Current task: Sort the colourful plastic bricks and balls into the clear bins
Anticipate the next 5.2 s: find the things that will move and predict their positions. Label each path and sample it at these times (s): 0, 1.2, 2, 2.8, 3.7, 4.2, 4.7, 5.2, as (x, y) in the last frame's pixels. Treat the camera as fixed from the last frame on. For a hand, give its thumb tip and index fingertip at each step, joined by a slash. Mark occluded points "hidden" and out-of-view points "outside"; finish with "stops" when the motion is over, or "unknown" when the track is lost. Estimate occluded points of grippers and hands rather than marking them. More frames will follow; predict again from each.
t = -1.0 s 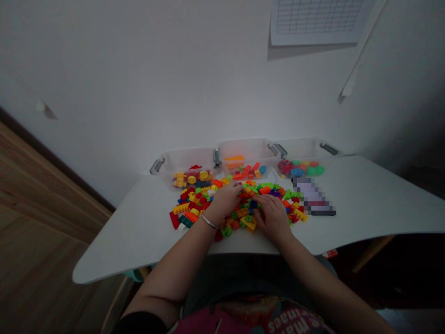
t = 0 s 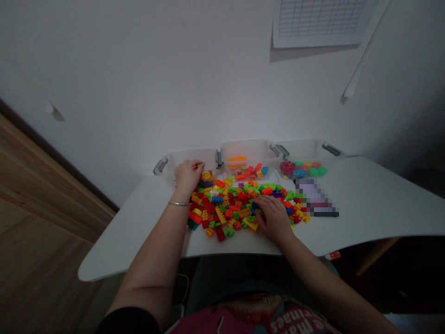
left hand: (201, 163)/(201, 163) (222, 203)/(221, 200) (221, 210)/(220, 208) (197, 171)/(197, 164) (201, 169)/(202, 172) (200, 193)/(200, 191) (200, 201)/(202, 203) (198, 203)/(201, 204)

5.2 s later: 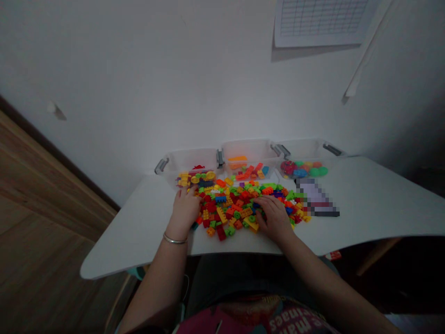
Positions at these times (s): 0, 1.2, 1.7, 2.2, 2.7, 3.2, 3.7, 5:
small lime green brick: hidden hidden (205, 182) (194, 168) hidden hidden hidden hidden
left hand: (199, 203)/(202, 203) (205, 201)/(205, 200) (203, 185)/(203, 179) (195, 168)/(198, 167) (197, 169)/(200, 169) (198, 206)/(193, 204) (198, 212)/(197, 209) (200, 168)/(207, 166)

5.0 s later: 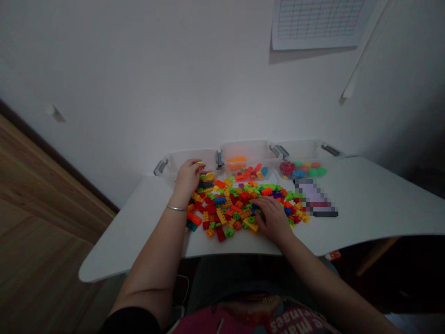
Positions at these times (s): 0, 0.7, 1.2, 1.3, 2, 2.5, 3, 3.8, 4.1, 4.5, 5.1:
small lime green brick: hidden hidden hidden hidden (228, 204) (192, 164) hidden hidden hidden hidden hidden
blue brick: (219, 201) (219, 201) (219, 201) (219, 201) (219, 201) (219, 201) (219, 201) (219, 201) (220, 198) (223, 200) (231, 202)
left hand: (198, 169)/(205, 167) (207, 173)/(210, 168) (233, 217)/(237, 214) (234, 218)/(237, 215) (229, 208)/(232, 201) (195, 164)/(194, 162) (198, 169)/(199, 174) (215, 204)/(218, 197) (216, 199)/(217, 196) (218, 199)/(220, 195) (211, 205)/(214, 200)

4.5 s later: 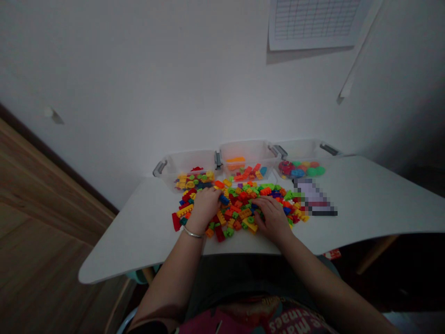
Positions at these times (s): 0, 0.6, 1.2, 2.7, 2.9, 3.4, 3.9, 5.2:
small lime green brick: hidden hidden hidden (210, 198) (206, 182) (201, 169) hidden hidden
left hand: (219, 200)/(221, 196) (213, 205)/(215, 201) (216, 201)/(217, 192) (210, 199)/(210, 201) (204, 182)/(206, 183) (198, 169)/(200, 166) (199, 170)/(204, 169) (209, 207)/(213, 208)

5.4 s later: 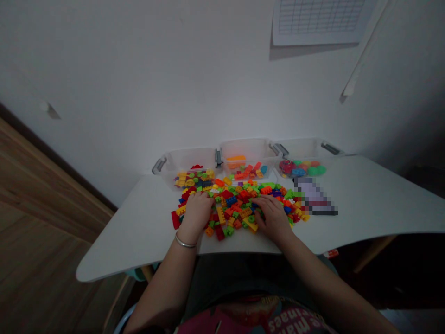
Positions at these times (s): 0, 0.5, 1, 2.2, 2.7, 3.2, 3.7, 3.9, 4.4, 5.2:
small lime green brick: hidden (198, 180) (192, 164) hidden hidden hidden hidden hidden hidden hidden
small lime green brick: hidden hidden hidden hidden hidden hidden (212, 176) (202, 164) hidden hidden
left hand: (210, 207)/(214, 207) (201, 185)/(202, 181) (192, 166)/(193, 163) (205, 183)/(207, 182) (206, 190)/(207, 190) (207, 189)/(208, 191) (209, 178)/(210, 174) (201, 167)/(203, 159) (200, 168)/(204, 166) (222, 203)/(222, 199)

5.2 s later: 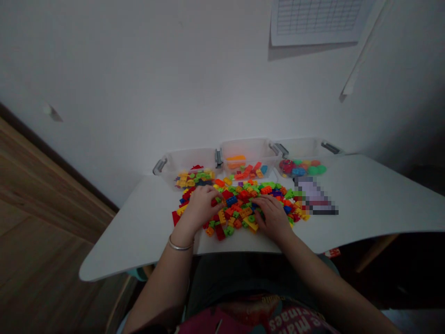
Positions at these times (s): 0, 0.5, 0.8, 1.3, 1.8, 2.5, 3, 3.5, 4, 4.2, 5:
long yellow brick: (222, 216) (215, 210) (216, 204) hidden hidden hidden (216, 207) (216, 207) (216, 207) (216, 207) (217, 199)
small lime green brick: hidden hidden hidden hidden hidden (214, 196) (205, 166) (201, 173) stops
left hand: (222, 203)/(222, 199) (217, 211)/(218, 209) (220, 210)/(223, 208) (219, 211)/(221, 208) (219, 209)/(219, 207) (219, 198)/(219, 195) (204, 167)/(202, 166) (209, 170)/(209, 166) (205, 208)/(208, 209) (206, 216)/(209, 217) (213, 212)/(218, 211)

